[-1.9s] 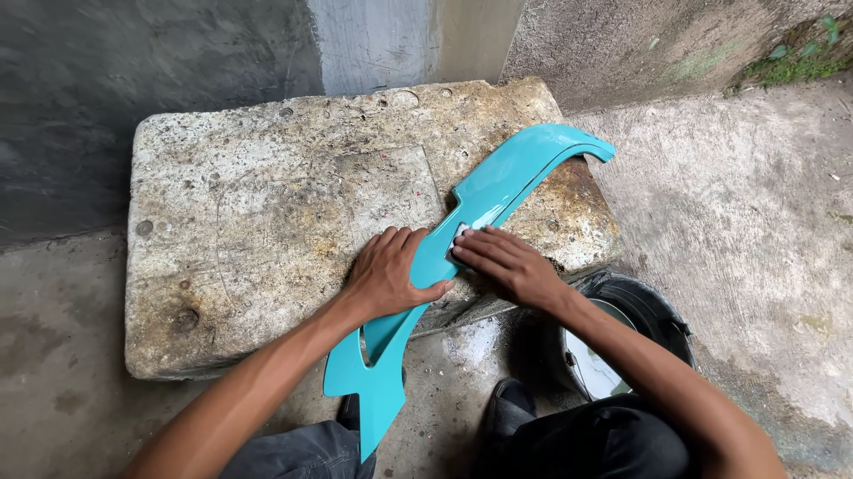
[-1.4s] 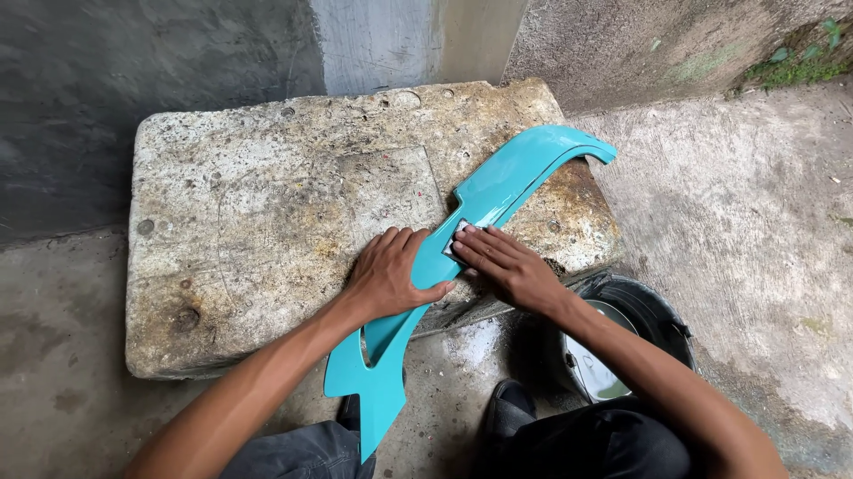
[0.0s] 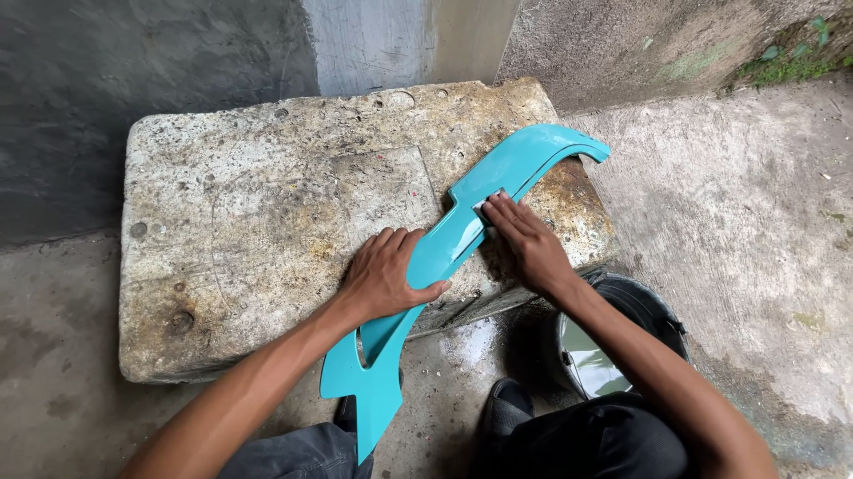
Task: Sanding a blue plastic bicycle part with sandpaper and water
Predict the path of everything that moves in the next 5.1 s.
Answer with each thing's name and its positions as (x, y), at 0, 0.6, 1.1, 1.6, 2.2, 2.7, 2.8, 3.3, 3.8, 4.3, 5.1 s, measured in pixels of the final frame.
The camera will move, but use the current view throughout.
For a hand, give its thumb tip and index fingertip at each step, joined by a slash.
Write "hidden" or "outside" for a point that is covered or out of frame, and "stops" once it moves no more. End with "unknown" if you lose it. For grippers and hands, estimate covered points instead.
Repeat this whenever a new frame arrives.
right hand: (489, 235)/(481, 206) (485, 240)/(472, 213) (488, 234)/(480, 208) (497, 216)/(488, 193) (498, 227)/(492, 200) (495, 223)/(488, 198) (482, 235)/(476, 206) (489, 228)/(482, 201) (491, 226)/(482, 202) (478, 240)/(465, 216) (480, 236)/(468, 210)

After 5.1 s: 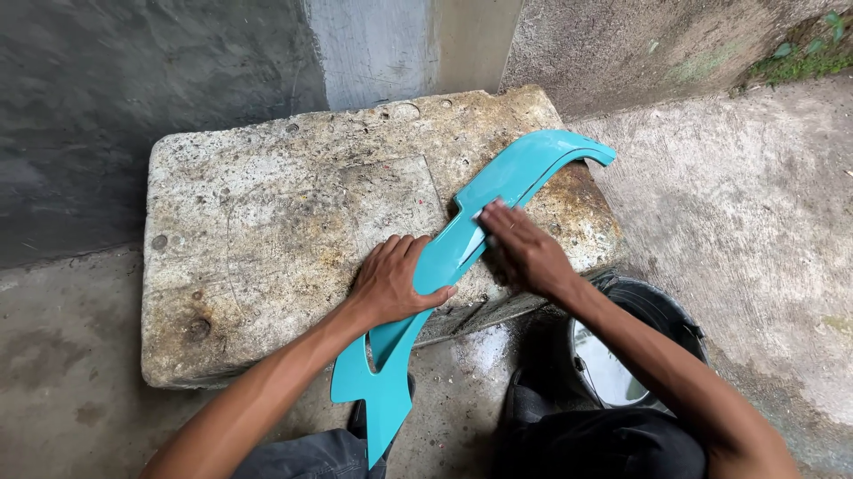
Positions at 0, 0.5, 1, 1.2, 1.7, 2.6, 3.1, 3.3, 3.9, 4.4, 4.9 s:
small piece of sandpaper: (481, 216) (484, 213) (494, 206) (470, 228) (486, 213) (467, 235) (457, 251) (483, 216) (483, 217) (474, 224) (464, 237)
right hand: (486, 241)/(473, 216) (492, 235)/(480, 210) (505, 226)/(495, 201) (478, 255)/(464, 229) (489, 236)/(479, 209) (476, 259)/(461, 235) (470, 276)/(454, 252) (492, 241)/(481, 216) (494, 240)/(482, 216) (484, 246)/(469, 224) (474, 262)/(459, 241)

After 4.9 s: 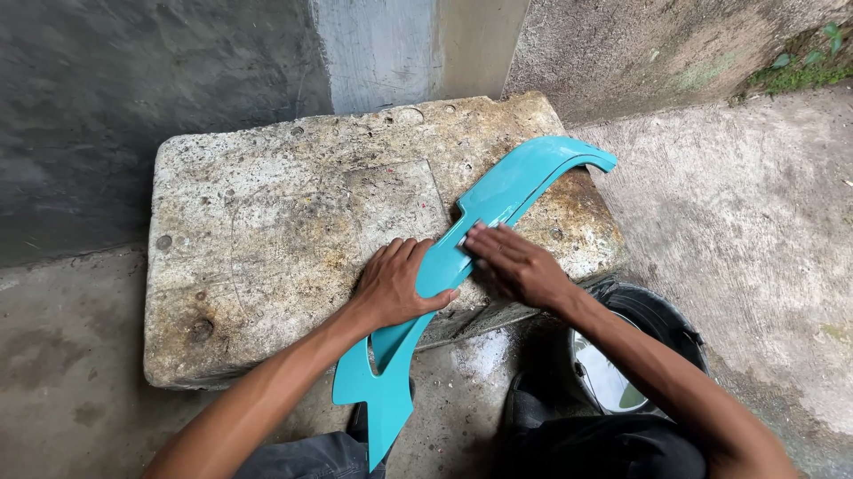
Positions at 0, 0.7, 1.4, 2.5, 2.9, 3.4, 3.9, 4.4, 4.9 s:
small piece of sandpaper: (468, 241) (491, 217) (477, 230) (488, 222) (502, 214) (498, 223) (477, 242) (472, 251) (467, 258)
right hand: (478, 265)/(463, 244) (498, 240)/(486, 217) (487, 259)/(476, 234) (494, 250)/(482, 226) (510, 237)/(501, 212) (502, 245)/(492, 221) (486, 266)/(472, 244) (484, 280)/(468, 258) (480, 284)/(462, 266)

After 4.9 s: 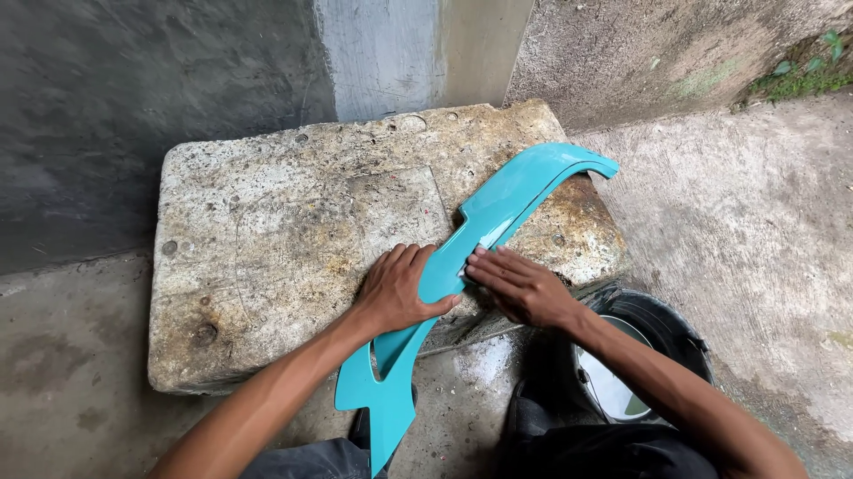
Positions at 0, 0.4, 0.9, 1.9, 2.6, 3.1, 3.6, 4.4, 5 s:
small piece of sandpaper: (469, 263) (485, 241) (493, 231) (500, 222) (485, 238) (492, 231) (498, 222) (467, 258) (461, 267)
right hand: (482, 289)/(465, 271) (491, 267)/(478, 246) (500, 256)/(489, 233) (510, 244)/(501, 222) (490, 264)/(479, 240) (495, 254)/(487, 229) (504, 243)/(496, 219) (478, 285)/(461, 263) (475, 294)/(458, 274)

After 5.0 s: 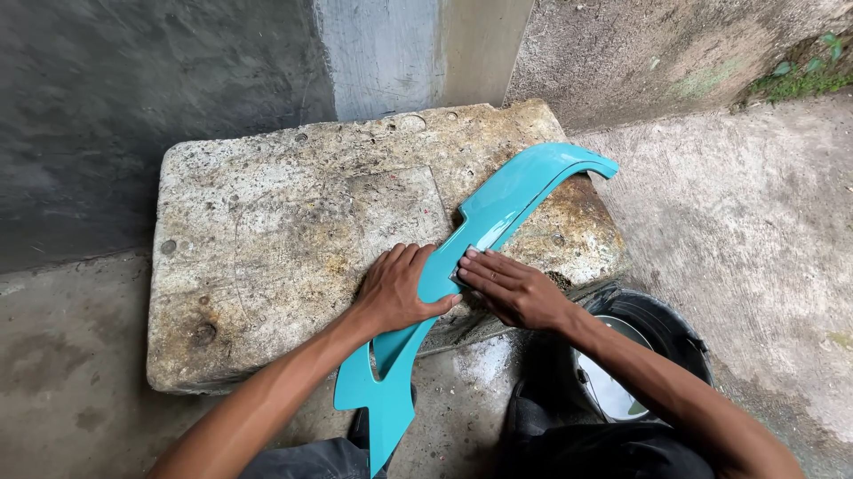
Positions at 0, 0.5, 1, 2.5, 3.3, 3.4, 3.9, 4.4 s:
small piece of sandpaper: (461, 267) (466, 257) (470, 251) (484, 229) (484, 245) (485, 244) stops
right hand: (475, 294)/(458, 274) (474, 285)/(458, 264) (477, 279)/(460, 258) (496, 247)/(483, 232) (487, 264)/(483, 222) (499, 265)/(486, 220) (492, 267)/(478, 234) (497, 267)/(482, 232)

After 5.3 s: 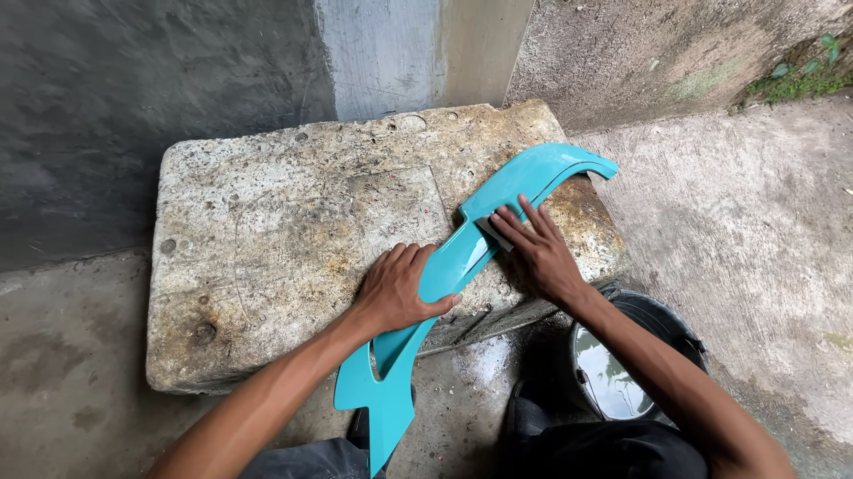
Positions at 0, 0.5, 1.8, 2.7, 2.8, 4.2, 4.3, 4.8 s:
small piece of sandpaper: (492, 230) (490, 229) (469, 261) (484, 233) (485, 229) (466, 268) (477, 245) (478, 247)
right hand: (502, 257)/(490, 217) (510, 250)/(491, 217) (490, 275)/(463, 253) (509, 251)/(483, 223) (506, 251)/(483, 222) (490, 280)/(462, 262) (501, 257)/(474, 236) (503, 261)/(477, 240)

